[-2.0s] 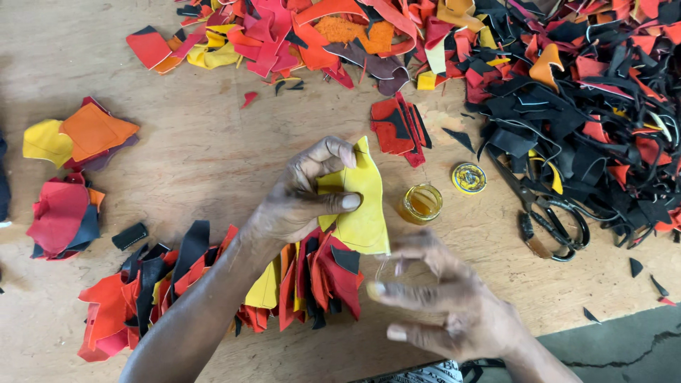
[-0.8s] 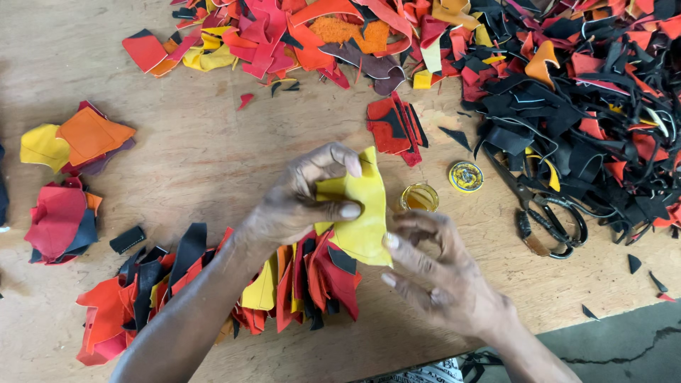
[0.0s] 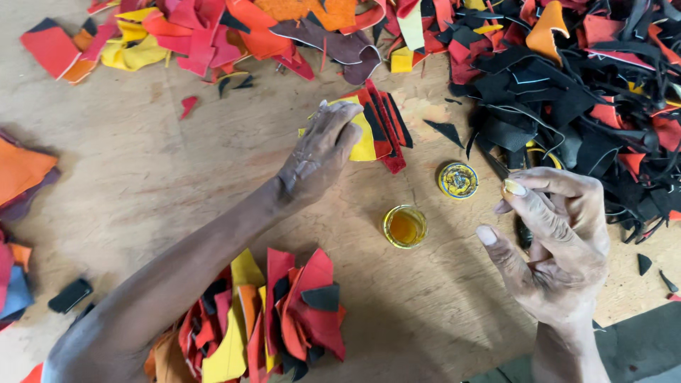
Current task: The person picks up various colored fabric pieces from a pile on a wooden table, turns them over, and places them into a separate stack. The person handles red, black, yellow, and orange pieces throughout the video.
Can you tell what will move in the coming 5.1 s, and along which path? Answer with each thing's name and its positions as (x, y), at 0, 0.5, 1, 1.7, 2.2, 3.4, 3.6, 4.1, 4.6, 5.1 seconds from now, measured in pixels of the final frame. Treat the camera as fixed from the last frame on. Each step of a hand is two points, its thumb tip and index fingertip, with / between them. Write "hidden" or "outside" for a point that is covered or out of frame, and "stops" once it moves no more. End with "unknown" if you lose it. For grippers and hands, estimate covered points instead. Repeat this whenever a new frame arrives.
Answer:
small black triangular leather piece: (321, 297) (321, 297) (321, 297) (321, 297) (321, 297) (320, 244) (340, 259) (348, 284) (336, 261) (332, 249)
left hand: (352, 139)/(356, 122) (357, 143)/(364, 130) (348, 158)/(364, 134) (330, 207)/(330, 201) (324, 275)/(329, 269) (329, 254)/(325, 210) (340, 269)/(339, 215) (343, 289)/(344, 223) (332, 269)/(331, 201) (333, 259)/(325, 194)
right hand: (476, 232)/(511, 190) (473, 225)/(506, 180) (473, 225)/(511, 178) (430, 259)/(427, 207) (427, 270)/(410, 224) (471, 234)/(536, 193) (407, 313)/(427, 242) (385, 324)/(377, 218) (372, 322)/(358, 253) (368, 297)/(357, 255)

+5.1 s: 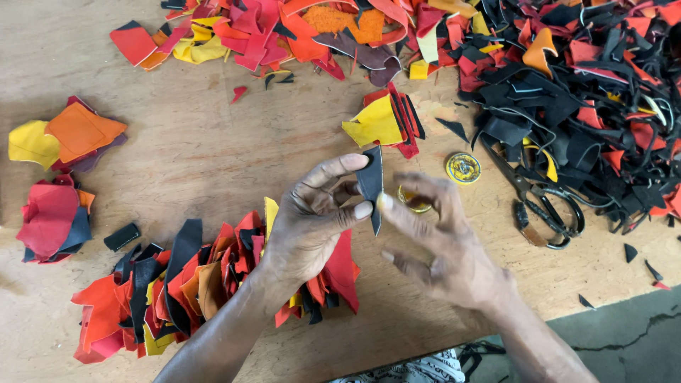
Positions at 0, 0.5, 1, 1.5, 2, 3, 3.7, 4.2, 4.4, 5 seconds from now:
small black triangular leather piece: (371, 184) (375, 195) (384, 209) (382, 207) (387, 205) (374, 157) (380, 156) (386, 150) stops
left hand: (364, 214)/(361, 163) (364, 223)/(368, 170) (371, 239)/(377, 185) (367, 235)/(374, 181) (374, 233)/(381, 179) (361, 154)/(374, 153) (380, 163)/(391, 148) (380, 152)/(384, 135) (382, 150)/(388, 132) (386, 161)/(383, 139)
right hand: (388, 258)/(384, 209) (410, 221)/(393, 191) (403, 211)/(414, 155) (400, 227)/(399, 187) (403, 228)/(394, 197) (421, 161)/(427, 94) (397, 173)/(391, 99) (393, 175)/(394, 97) (394, 173)/(393, 101) (415, 166)/(421, 83)

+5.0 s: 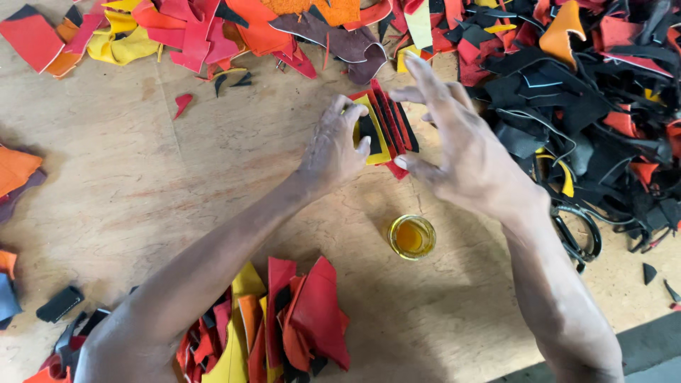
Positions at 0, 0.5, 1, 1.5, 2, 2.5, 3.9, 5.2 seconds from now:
large red leather piece: (321, 310) (321, 310) (321, 310) (326, 293) (327, 290) (340, 279) (328, 258) (342, 287)
left hand: (369, 140)/(365, 112) (360, 129)/(360, 124) (336, 259)/(306, 230) (311, 276)/(305, 263) (326, 294)/(318, 246) (337, 279)/(330, 223) (324, 250)/(312, 192) (339, 273)/(334, 213)
right hand: (407, 166)/(416, 54) (437, 238)/(449, 148) (403, 254)/(432, 174) (419, 265)/(400, 217) (445, 259)/(425, 212) (452, 302)/(493, 253) (387, 351)/(352, 365) (401, 265)/(361, 256)

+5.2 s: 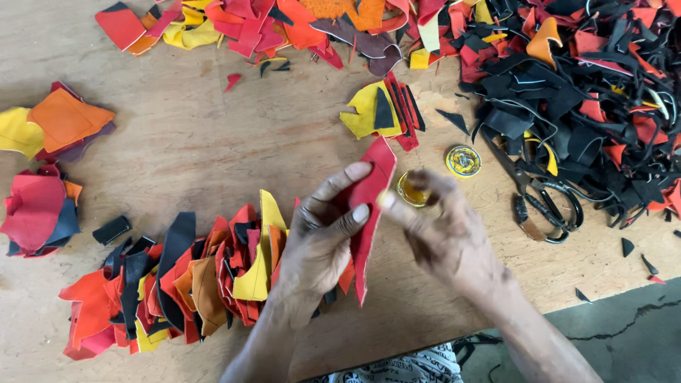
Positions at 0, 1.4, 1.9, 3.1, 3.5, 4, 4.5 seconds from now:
large red leather piece: (368, 207) (366, 105) (379, 124) (379, 106) stops
black four-sided leather piece: hidden (346, 234) (346, 234) (346, 234) (346, 234) (351, 210) (363, 207)
left hand: (363, 213)/(361, 170) (354, 169)/(359, 140) (368, 142)/(372, 118) (360, 181)/(354, 173) (343, 243)/(343, 227) (356, 217)/(346, 200) (363, 219)/(364, 190)
right hand: (411, 226)/(381, 197) (433, 210)/(467, 147) (441, 202)/(472, 134) (436, 227)/(429, 177) (431, 234)/(416, 195) (433, 227)/(418, 187) (439, 236)/(441, 200)

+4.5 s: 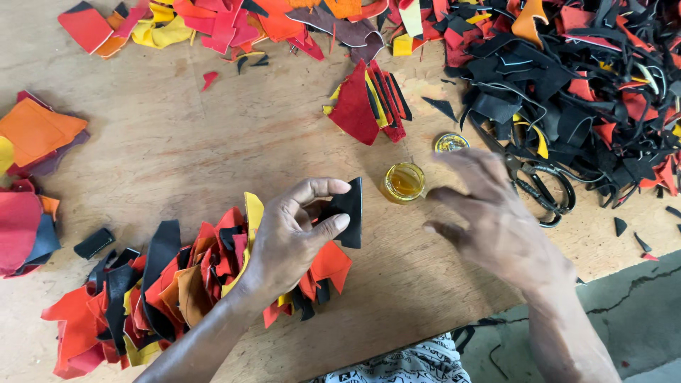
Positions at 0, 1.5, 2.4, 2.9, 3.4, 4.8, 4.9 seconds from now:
black four-sided leather piece: (345, 213) (359, 203) (366, 249) (320, 200) (339, 111) (345, 96) (345, 96)
left hand: (347, 222)/(347, 192) (350, 201)/(355, 160) (364, 239)/(376, 192) (334, 220)/(325, 192) (340, 135)/(346, 119) (351, 141)/(350, 111) (354, 181)/(353, 155)
right hand: (426, 235)/(426, 200) (394, 272)/(383, 235) (405, 204)/(403, 148) (406, 265)/(403, 257) (436, 203)/(461, 152) (425, 220)/(428, 161) (423, 225)/(423, 167)

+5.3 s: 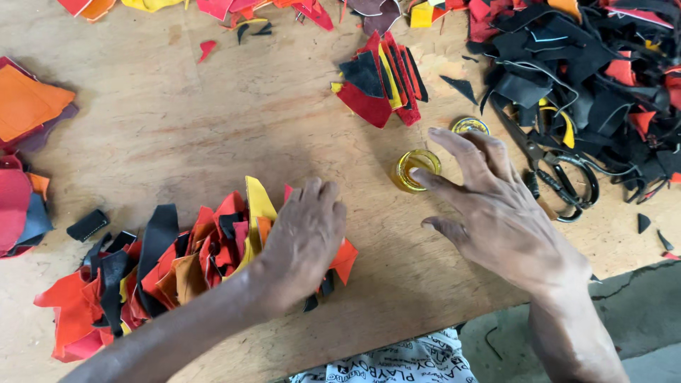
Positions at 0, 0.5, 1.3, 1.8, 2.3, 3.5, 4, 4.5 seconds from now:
orange-red leather piece: (343, 259) (343, 259) (357, 209) (338, 174) (356, 178) (352, 158) (364, 177) (351, 151)
left hand: (323, 238)/(327, 220) (317, 254)/(334, 221) (344, 192)/(350, 177) (353, 181)/(343, 149) (358, 200)/(356, 146) (357, 174)/(349, 117) (366, 194)/(367, 135) (357, 168)/(350, 110)
right hand: (431, 232)/(416, 179) (421, 216)/(405, 173) (440, 208)/(428, 164) (460, 199)/(473, 145) (393, 254)/(415, 139) (386, 251)/(390, 179) (404, 196)/(391, 141) (390, 221)/(368, 182)

